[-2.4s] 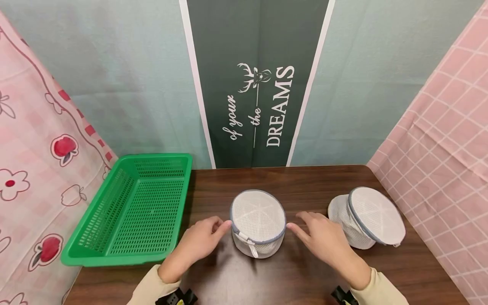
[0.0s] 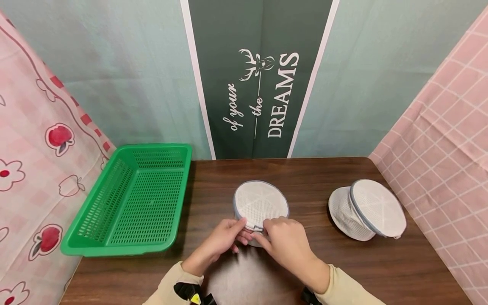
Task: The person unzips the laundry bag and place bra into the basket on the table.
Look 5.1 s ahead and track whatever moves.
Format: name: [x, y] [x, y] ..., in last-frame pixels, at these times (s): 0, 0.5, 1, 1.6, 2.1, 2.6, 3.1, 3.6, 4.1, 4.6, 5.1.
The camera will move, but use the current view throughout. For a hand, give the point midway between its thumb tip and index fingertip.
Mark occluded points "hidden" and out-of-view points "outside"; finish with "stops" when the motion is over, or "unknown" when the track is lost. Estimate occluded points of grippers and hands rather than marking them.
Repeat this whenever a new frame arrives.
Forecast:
right hand: [266, 240] [268, 240] [268, 243] [270, 244] [271, 244] [273, 245] [273, 246] [275, 245] [282, 244] [290, 242] [298, 239]

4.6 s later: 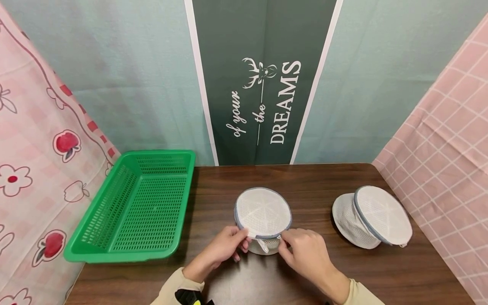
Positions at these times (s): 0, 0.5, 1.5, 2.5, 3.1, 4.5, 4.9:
left hand: [254, 240] [253, 241] [251, 241] [251, 242] [251, 237] [250, 228] [254, 234]
right hand: [294, 249] [302, 245] [311, 236] [311, 228] [314, 229] [306, 247] [303, 248]

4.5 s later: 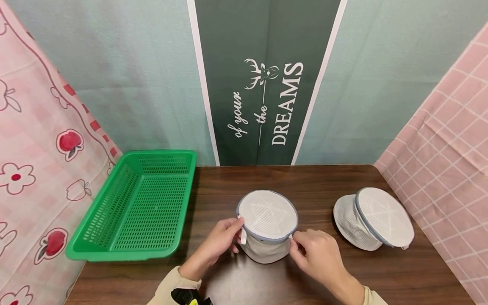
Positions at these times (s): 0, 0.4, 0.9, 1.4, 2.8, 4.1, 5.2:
left hand: [249, 230] [253, 236] [263, 245] [270, 249] stops
right hand: [305, 250] [302, 251] [300, 252] [295, 256] [285, 257] [292, 254] [303, 246]

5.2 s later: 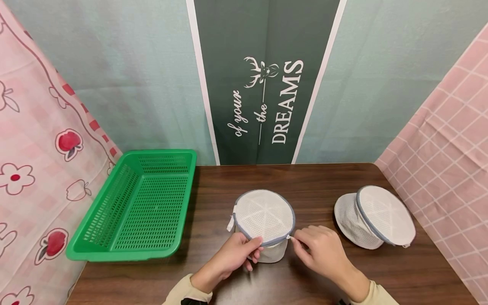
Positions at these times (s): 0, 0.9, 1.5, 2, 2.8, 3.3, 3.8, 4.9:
left hand: [268, 249] [267, 250] [267, 250] [268, 250] [268, 251] [265, 246] [261, 240] [261, 238]
right hand: [304, 245] [312, 236] [313, 228] [313, 222] [312, 219] [315, 222] [317, 231] [307, 243]

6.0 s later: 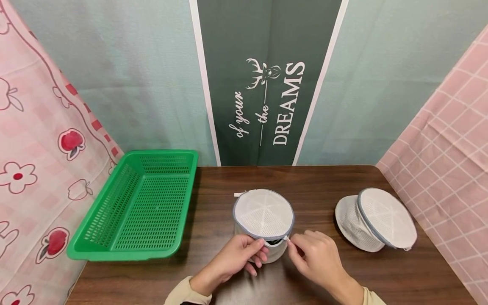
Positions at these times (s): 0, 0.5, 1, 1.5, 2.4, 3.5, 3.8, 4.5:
right hand: [301, 251] [297, 256] [290, 259] [285, 260] [284, 260] [291, 254] [294, 252] [304, 245]

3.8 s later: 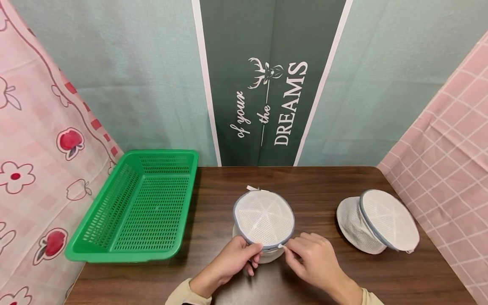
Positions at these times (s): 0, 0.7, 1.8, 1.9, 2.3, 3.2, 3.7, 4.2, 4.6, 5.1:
left hand: [268, 256] [266, 256] [265, 257] [264, 257] [263, 258] [263, 255] [260, 245] [253, 235] [252, 231] [249, 226]
right hand: [296, 255] [306, 247] [313, 235] [313, 234] [314, 230] [314, 226] [317, 232] [314, 239] [309, 244] [304, 249]

